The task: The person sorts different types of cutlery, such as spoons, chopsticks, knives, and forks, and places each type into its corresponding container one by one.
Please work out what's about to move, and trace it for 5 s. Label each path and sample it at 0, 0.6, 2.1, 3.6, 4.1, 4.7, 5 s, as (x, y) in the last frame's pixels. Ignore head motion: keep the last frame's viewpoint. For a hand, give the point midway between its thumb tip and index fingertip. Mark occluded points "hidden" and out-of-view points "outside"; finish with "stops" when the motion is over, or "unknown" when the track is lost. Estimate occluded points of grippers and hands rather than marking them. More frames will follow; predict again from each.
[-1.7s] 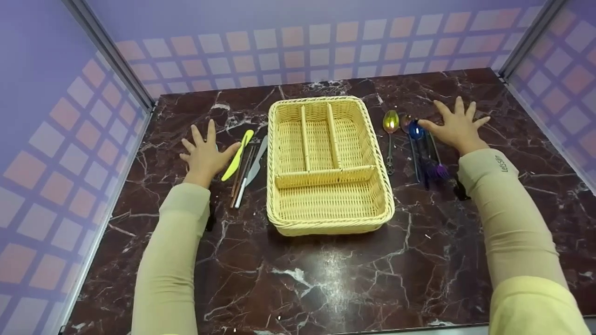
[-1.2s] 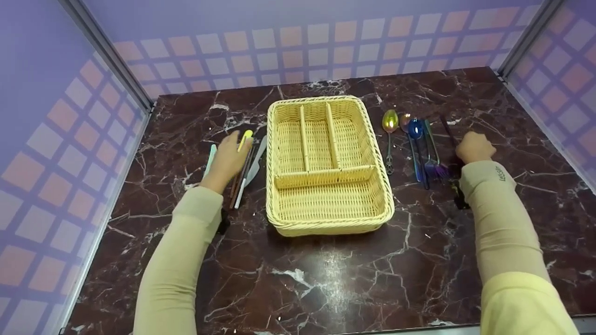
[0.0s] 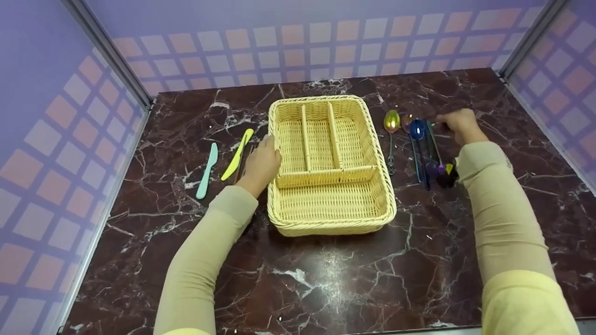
purple metal fork: hidden (343, 116) (335, 217) stops
iridescent green-handled fork: (437, 151) (437, 151) (437, 151) (437, 151) (435, 149) (442, 136) (422, 108)
right hand: (431, 117) (352, 126) unknown

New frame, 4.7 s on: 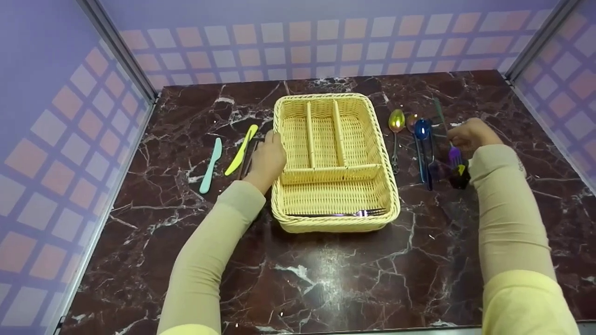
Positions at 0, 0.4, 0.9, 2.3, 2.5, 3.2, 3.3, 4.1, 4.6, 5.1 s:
iridescent green-handled fork: (448, 137) (428, 107) (362, 153) (335, 210) stops
blue metal fork: (432, 150) (432, 150) (432, 150) (432, 150) (432, 150) (432, 150) (432, 150) (433, 151) (445, 145) (407, 108)
right hand: (442, 135) (424, 113) (364, 152) (334, 205) unknown

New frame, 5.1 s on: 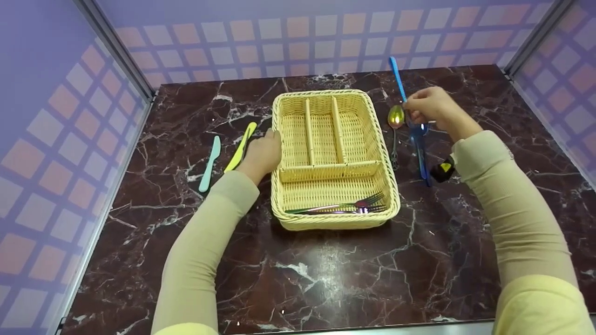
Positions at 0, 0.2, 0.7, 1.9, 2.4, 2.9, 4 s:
blue metal fork: (406, 104) (373, 108) (336, 180) (333, 200) stops
left hand: (275, 133) (275, 133) (274, 133) (275, 134) (275, 134) (265, 124) (229, 164)
right hand: (400, 106) (374, 118) (339, 177) (329, 192) (374, 102) (371, 117) (372, 118)

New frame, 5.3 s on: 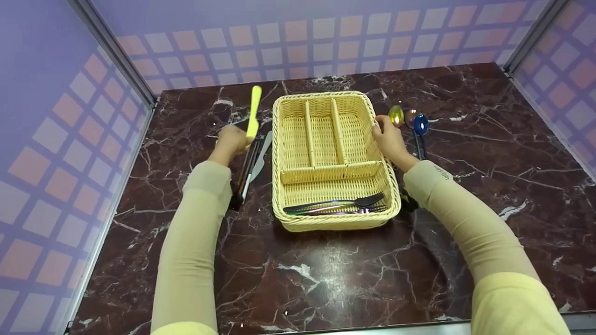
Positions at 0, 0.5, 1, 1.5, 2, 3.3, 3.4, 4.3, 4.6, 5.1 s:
yellow plastic knife: (253, 115) (311, 112) (328, 139) stops
gray plastic knife: (262, 156) (262, 156) (262, 156) (262, 156) (262, 156) (262, 156) (262, 155) (259, 151) (252, 128) (308, 113)
left hand: (250, 138) (302, 128) (323, 140) (320, 150) (276, 116) (255, 164) (255, 164) (247, 157) (243, 135) (304, 122)

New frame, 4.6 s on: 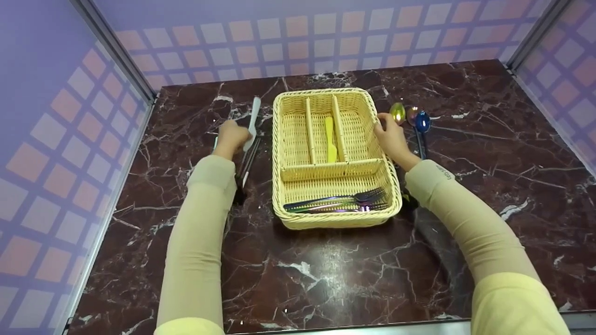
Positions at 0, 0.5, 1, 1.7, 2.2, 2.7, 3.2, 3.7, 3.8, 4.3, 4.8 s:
gray plastic knife: (252, 125) (309, 110) (324, 129) (321, 138) stops
mint green plastic knife: (212, 163) (212, 163) (212, 163) (212, 163) (212, 163) (213, 164) (211, 165) (213, 163) (213, 161) (251, 116) (310, 114)
left hand: (243, 132) (305, 119) (320, 131) (318, 124) (260, 119) (206, 164) (205, 171) (211, 171) (211, 165) (249, 130) (306, 123)

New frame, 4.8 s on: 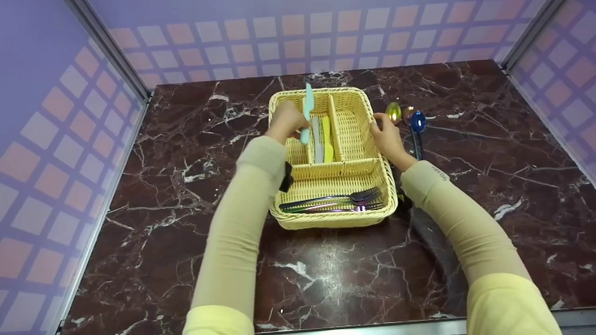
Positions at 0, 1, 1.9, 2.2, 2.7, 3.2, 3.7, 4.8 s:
mint green plastic knife: (306, 114) hidden (332, 144) stops
brown chopstick: (238, 163) (238, 163) (238, 163) (238, 163) (241, 163) (241, 163) (250, 125) (301, 142)
left hand: (302, 123) (331, 142) unknown

